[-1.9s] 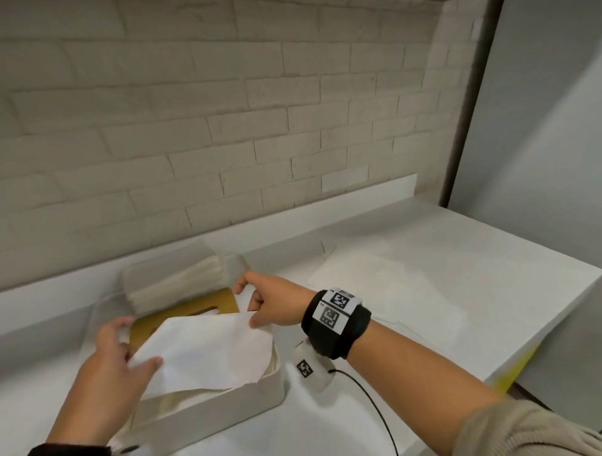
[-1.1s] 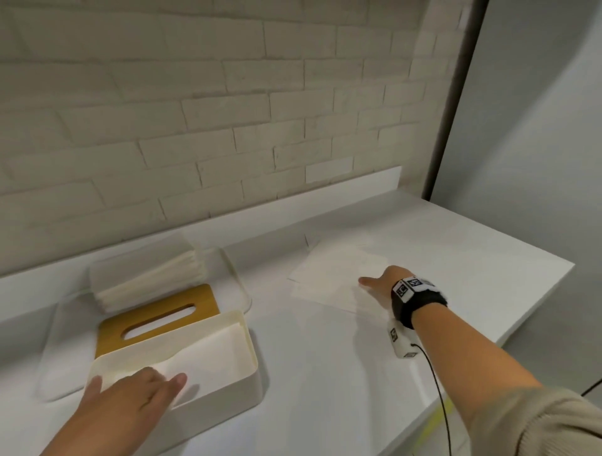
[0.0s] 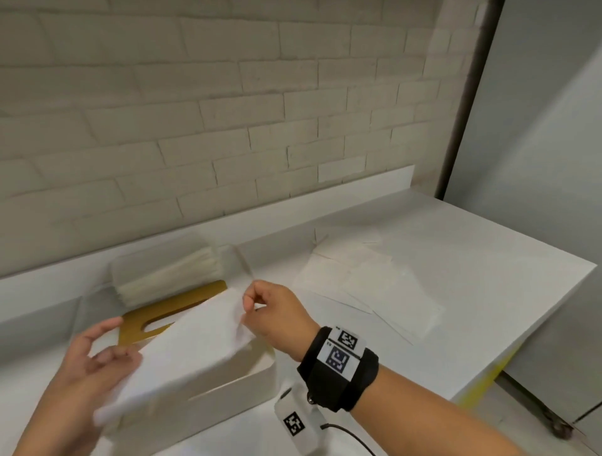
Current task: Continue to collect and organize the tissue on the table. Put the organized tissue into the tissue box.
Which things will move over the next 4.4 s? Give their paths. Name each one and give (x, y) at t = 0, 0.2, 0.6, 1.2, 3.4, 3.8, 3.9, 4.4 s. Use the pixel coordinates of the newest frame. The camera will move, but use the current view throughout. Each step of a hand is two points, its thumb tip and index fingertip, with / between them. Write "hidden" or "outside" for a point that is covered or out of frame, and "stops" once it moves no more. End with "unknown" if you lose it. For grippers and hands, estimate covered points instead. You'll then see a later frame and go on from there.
white tissue: (179, 353) (197, 354) (200, 347) (206, 340) hidden hidden hidden hidden
small bunch of white tissues: (395, 296) (395, 296) (395, 296) (379, 285) (236, 270) (217, 342) (229, 315) (229, 315)
small bunch of white tissues: hidden hidden hidden hidden (359, 249) (359, 249) (359, 249) (347, 240)
left hand: (146, 347)/(126, 317) (145, 352)/(157, 339) (224, 357)/(231, 358) (345, 331)/(332, 301) unknown
right hand: (248, 318)/(244, 309) (256, 328)/(237, 317) (248, 331)/(232, 318) (380, 297)/(387, 276) (252, 270)/(250, 245) (251, 333)/(236, 335) (258, 302)/(235, 301) (365, 256)/(364, 259)

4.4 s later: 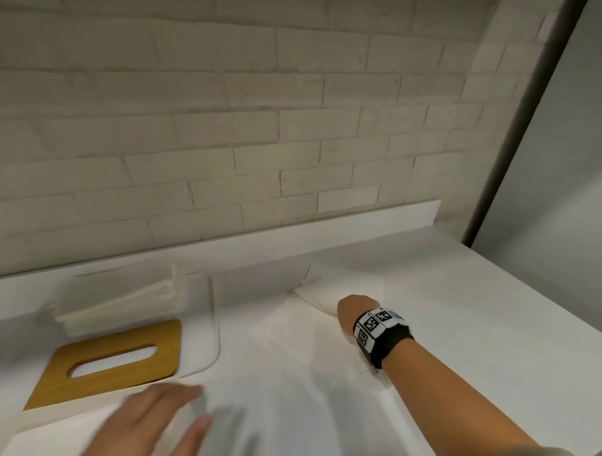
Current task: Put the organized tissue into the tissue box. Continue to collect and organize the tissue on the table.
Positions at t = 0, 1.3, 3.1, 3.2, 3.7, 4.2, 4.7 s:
small bunch of white tissues: (327, 296) (321, 332) hidden hidden hidden (65, 448) (65, 448)
bunch of white tissues: hidden hidden (325, 331) (325, 331) (325, 331) (300, 345) (262, 365)
left hand: (207, 407)/(213, 389) (295, 324)/(317, 339) unknown
right hand: (350, 317)/(350, 318) (328, 339)/(321, 301) unknown

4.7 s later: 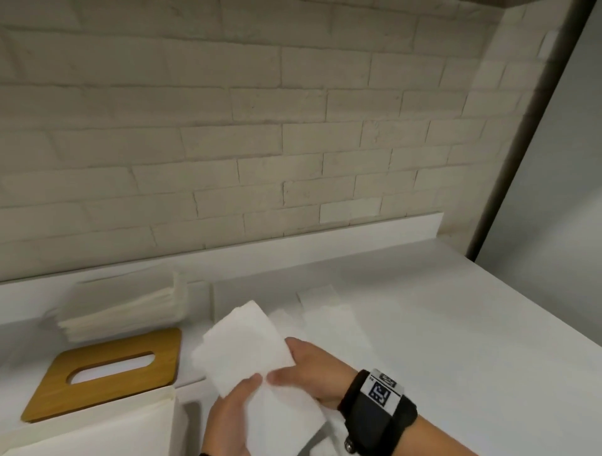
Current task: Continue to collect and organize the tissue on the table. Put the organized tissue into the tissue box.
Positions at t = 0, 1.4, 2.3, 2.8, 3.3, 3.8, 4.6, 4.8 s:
bunch of white tissues: (259, 376) (381, 319) (367, 319) (403, 341) (382, 352) (231, 356) outside (96, 447)
left hand: (273, 376)/(285, 361) (384, 338)/(342, 298) (373, 323)/(365, 306) (364, 328)/(371, 329) (344, 363)/(343, 320) (156, 356)/(155, 354) outside outside
right hand: (266, 376)/(261, 359) (399, 337)/(403, 313) (385, 353)/(374, 330) (446, 338)/(448, 306) (432, 372)/(418, 348) (306, 346)/(313, 325) outside (181, 376)/(193, 386)

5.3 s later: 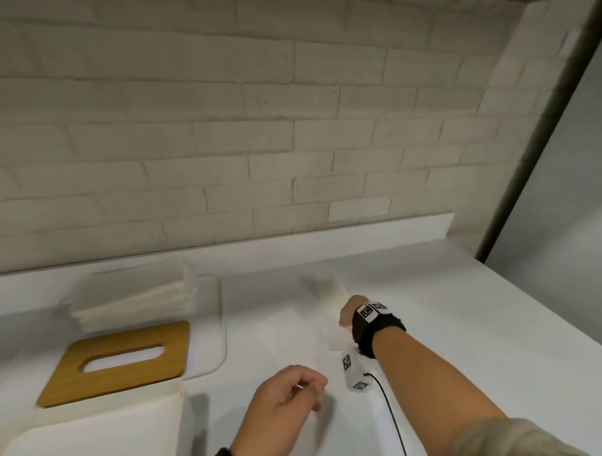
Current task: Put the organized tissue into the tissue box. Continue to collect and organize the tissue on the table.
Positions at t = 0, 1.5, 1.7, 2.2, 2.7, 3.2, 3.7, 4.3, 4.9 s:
bunch of white tissues: (329, 299) (333, 310) (363, 319) (355, 323) (304, 338) (55, 455) outside (116, 454) (133, 412)
left hand: (322, 391)/(331, 395) (316, 337)/(315, 318) (339, 333)/(343, 318) (349, 349)/(342, 312) (287, 332)/(285, 319) outside outside outside (33, 276)/(43, 281)
right hand: (342, 321)/(349, 320) (335, 338)/(345, 310) (369, 334)/(378, 314) (372, 351)/(362, 328) (343, 364)/(341, 343) (94, 405)/(62, 390) (88, 422)/(89, 407) outside (166, 259)/(172, 266)

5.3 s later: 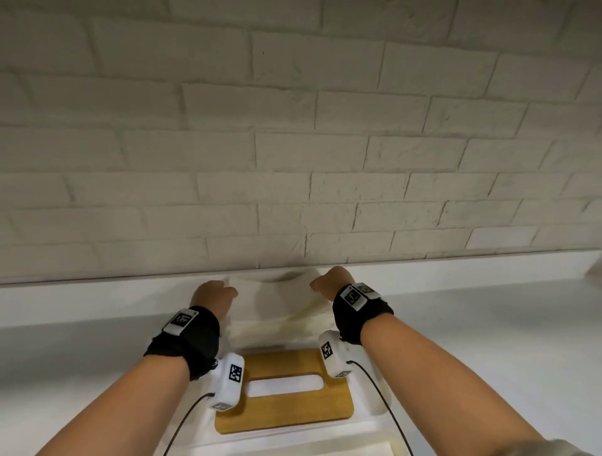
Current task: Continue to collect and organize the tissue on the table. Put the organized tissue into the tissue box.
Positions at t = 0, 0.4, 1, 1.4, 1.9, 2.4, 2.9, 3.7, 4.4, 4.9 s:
stack of folded white tissues: (273, 299) (274, 279) outside outside outside outside outside hidden hidden outside
stack of folded white tissues: hidden hidden hidden hidden hidden hidden hidden (281, 304) (298, 281) outside
left hand: (234, 292)/(223, 290) (253, 289)/(210, 283) outside outside outside outside outside (237, 301)/(225, 301) (275, 281)/(267, 279) outside
right hand: (315, 285)/(324, 292) (308, 251)/(307, 252) outside outside outside outside outside (320, 295)/(332, 313) (324, 279)/(327, 287) outside

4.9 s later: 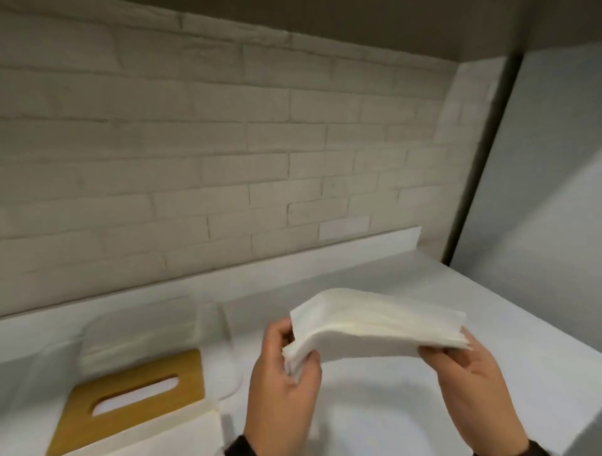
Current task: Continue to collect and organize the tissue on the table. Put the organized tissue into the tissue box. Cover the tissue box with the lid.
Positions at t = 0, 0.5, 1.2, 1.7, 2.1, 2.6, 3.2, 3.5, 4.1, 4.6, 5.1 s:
wooden slotted lid: (133, 397) (133, 397) (133, 397) (133, 397) (133, 397) (133, 397) (133, 397) (134, 396) (136, 395) (118, 447) outside
stack of folded white tissues: (376, 326) (441, 439) (425, 417) outside outside outside outside stops
left hand: (312, 349)/(306, 326) (395, 446)/(387, 406) (365, 413)/(370, 390) outside outside outside outside/(73, 419) (61, 439)/(66, 368) outside/(94, 361) outside/(47, 401) outside/(52, 443)
right hand: (413, 347)/(408, 319) outside/(490, 432) (483, 435)/(488, 408) (211, 426)/(183, 413) outside/(187, 455) outside (154, 389)/(162, 377) (180, 394)/(184, 344) (183, 407)/(172, 361) outside/(170, 391) outside/(177, 401)

